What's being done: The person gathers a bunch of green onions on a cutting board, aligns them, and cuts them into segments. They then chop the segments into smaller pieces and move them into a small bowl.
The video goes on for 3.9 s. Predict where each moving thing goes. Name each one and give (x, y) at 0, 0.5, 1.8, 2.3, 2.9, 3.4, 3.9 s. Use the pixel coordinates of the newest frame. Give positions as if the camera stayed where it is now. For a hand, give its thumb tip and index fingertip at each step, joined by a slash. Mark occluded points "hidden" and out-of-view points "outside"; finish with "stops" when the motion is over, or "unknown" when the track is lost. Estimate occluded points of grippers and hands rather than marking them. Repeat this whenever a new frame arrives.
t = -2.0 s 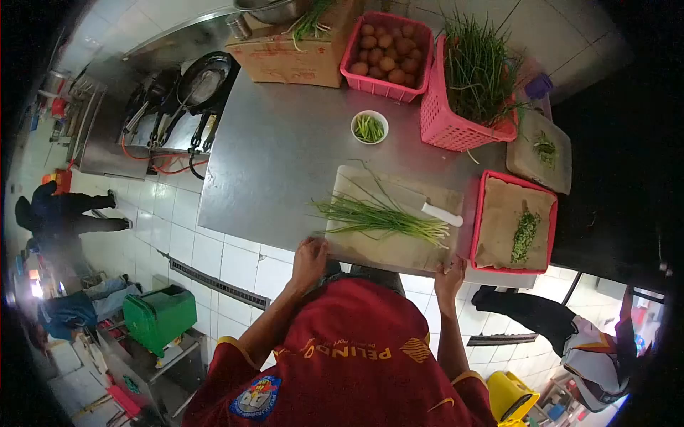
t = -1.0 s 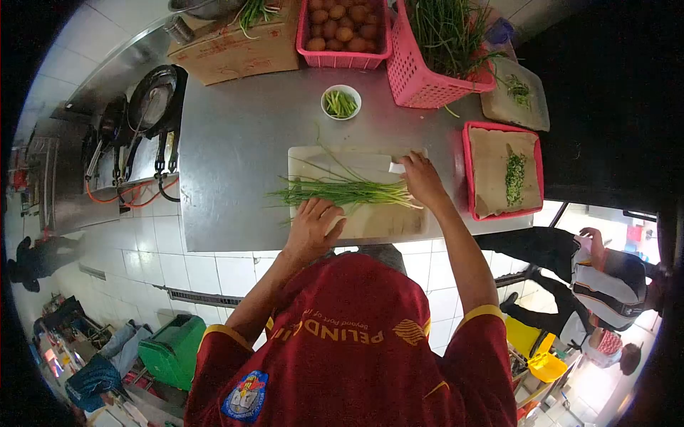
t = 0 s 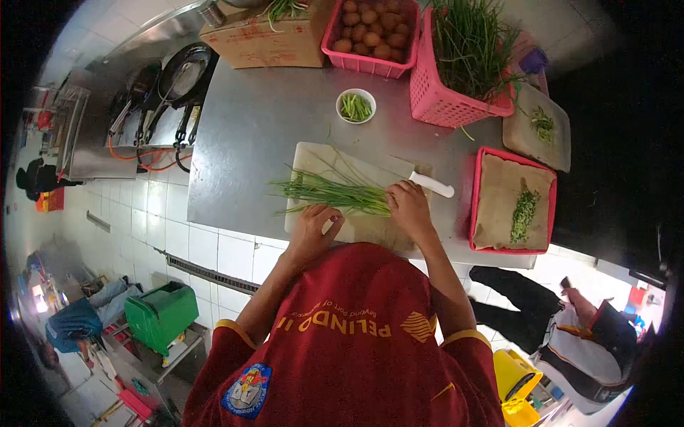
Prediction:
left hand: (339, 221)/(338, 217) (351, 211)/(349, 209) (364, 206)/(372, 190) (359, 215)/(366, 200) (361, 212)/(366, 199) (361, 211)/(364, 203) (357, 205)/(365, 191)
right hand: (389, 197)/(391, 191) (396, 193)/(397, 191) (394, 197)/(390, 189) (385, 199)/(385, 193) (383, 215)/(384, 193) (389, 211)/(385, 199) (390, 204)/(385, 199)

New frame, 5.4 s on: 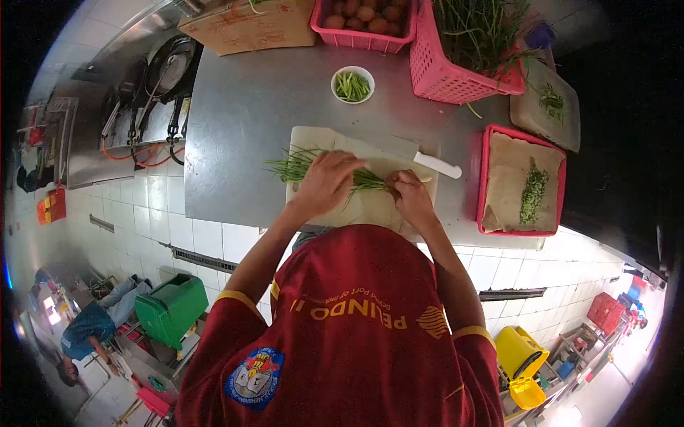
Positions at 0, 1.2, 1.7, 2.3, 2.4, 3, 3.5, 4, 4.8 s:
left hand: (349, 181)/(360, 160) (279, 149)/(277, 149) (353, 195)/(365, 176) (379, 200)/(388, 182) (374, 194)/(381, 179) (366, 190)/(371, 177) (368, 195)/(374, 179) stops

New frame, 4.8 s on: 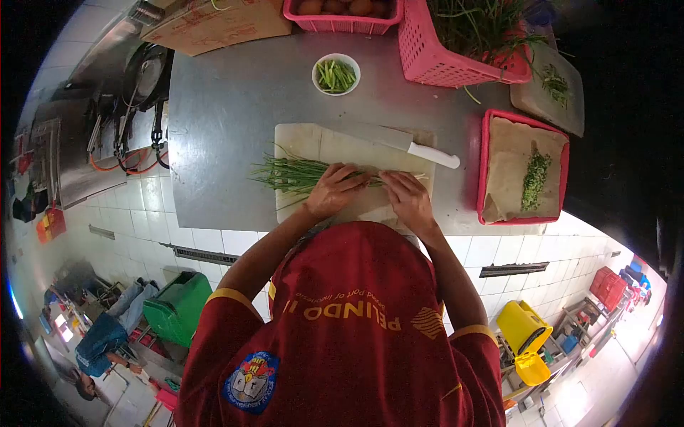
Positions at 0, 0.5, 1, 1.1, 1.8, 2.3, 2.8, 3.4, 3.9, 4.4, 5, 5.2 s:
white-handled knife: (402, 142) (402, 142) (402, 142) (402, 142) (402, 142) (402, 142) (404, 142) (425, 187) (387, 202) stops
right hand: (390, 190)/(383, 178) (394, 189)/(388, 182) (400, 189)/(395, 179) (396, 192)/(390, 180) (396, 191)/(391, 180) (395, 189)/(391, 179) (420, 161)/(430, 142) (409, 230)/(416, 226) (380, 241)/(386, 244) stops

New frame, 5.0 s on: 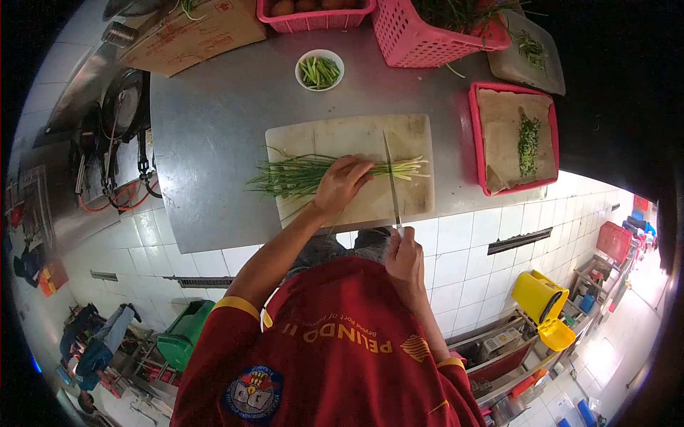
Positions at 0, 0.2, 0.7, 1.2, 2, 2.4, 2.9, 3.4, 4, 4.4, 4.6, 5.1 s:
white-handled knife: (393, 192) (394, 193) (393, 192) (393, 193) (392, 194) (392, 194) (390, 193) (388, 167) (413, 174) (448, 164) stops
left hand: (371, 180)/(370, 164) (371, 180)/(364, 176) (370, 181)/(365, 176) (367, 182)/(370, 176) (369, 181)/(368, 176) (369, 182)/(369, 176) (368, 182)/(369, 175) (368, 180)/(368, 176) (371, 181)/(368, 176) (369, 182)/(369, 176) (369, 182)/(370, 175) (349, 186)/(359, 172)
right hand: (395, 232)/(401, 237) (395, 232)/(401, 236) (395, 233)/(401, 235) (395, 233)/(401, 237) (393, 236)/(399, 240) (395, 237)/(399, 242) (391, 235)/(397, 236) (386, 205)/(393, 207) (406, 207)/(415, 201) (445, 184)/(460, 179) (386, 182)/(383, 171) (383, 178)/(376, 167)

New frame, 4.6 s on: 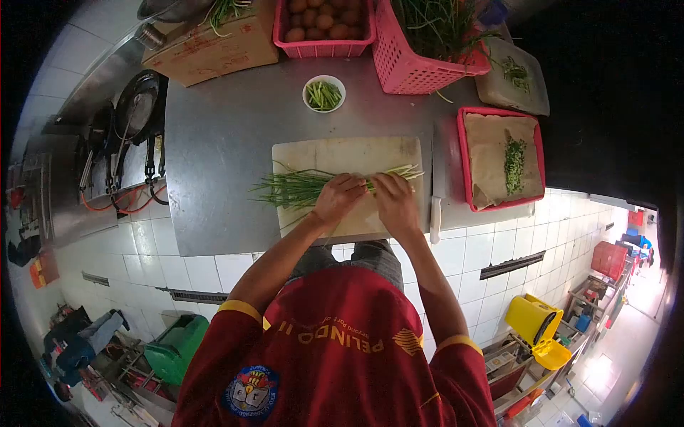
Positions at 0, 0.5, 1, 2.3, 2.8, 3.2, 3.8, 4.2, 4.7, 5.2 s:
bunch of green onions: (321, 188) (318, 188) (318, 188) (312, 188) (316, 188) (317, 188) (316, 188) (316, 188) (315, 187) (303, 189)
white-handled knife: (437, 184) (437, 184) (437, 184) (371, 201) (357, 204) (357, 206) (358, 206) (358, 206) (357, 203) (355, 190)
left hand: (364, 196)/(365, 190) (346, 199)/(355, 187) (333, 198)/(344, 188) stops
right hand: (379, 196)/(377, 186) (376, 193)/(370, 183) (377, 193)/(370, 182) (367, 243)/(375, 238) (358, 244)/(368, 242) (358, 245)/(368, 244) (357, 245)/(367, 246) (357, 244)/(366, 247) (358, 244)/(367, 246) (354, 223)/(365, 225)

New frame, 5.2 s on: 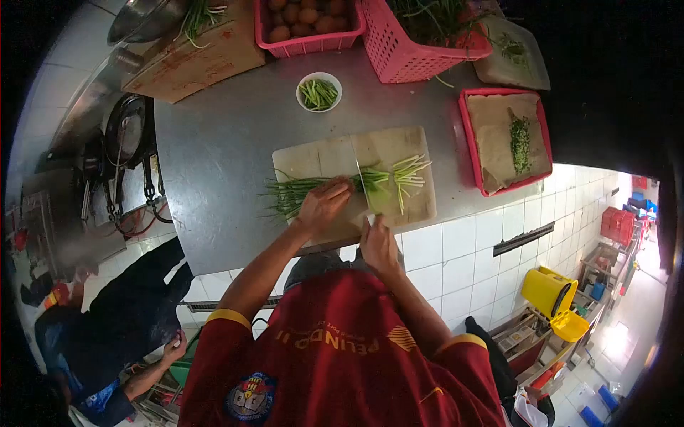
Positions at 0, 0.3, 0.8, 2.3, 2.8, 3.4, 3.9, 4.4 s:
white-handled knife: (363, 190) (372, 183) (452, 166) stops
small white bowl: (320, 93) (320, 93) (320, 93) (320, 93) (320, 93) (319, 91) (231, 138) (233, 139)
handful of green onion segments: (374, 179) (376, 184) (375, 184) (358, 137) (317, 91) hidden hidden hidden
left hand: (344, 199)/(351, 190) (340, 203)/(346, 192) (338, 205)/(341, 190) (315, 210)/(304, 195) (320, 167)/(309, 151) (340, 103)/(288, 75) (256, 143)/(200, 142) (299, 231)/(282, 219)
right hand: (366, 223)/(377, 223) (377, 217)/(382, 209) (434, 184)/(441, 176) (354, 132)/(346, 139) (318, 95)/(320, 95) (354, 88)/(352, 84) (390, 138)/(388, 138) (450, 164)/(448, 162)

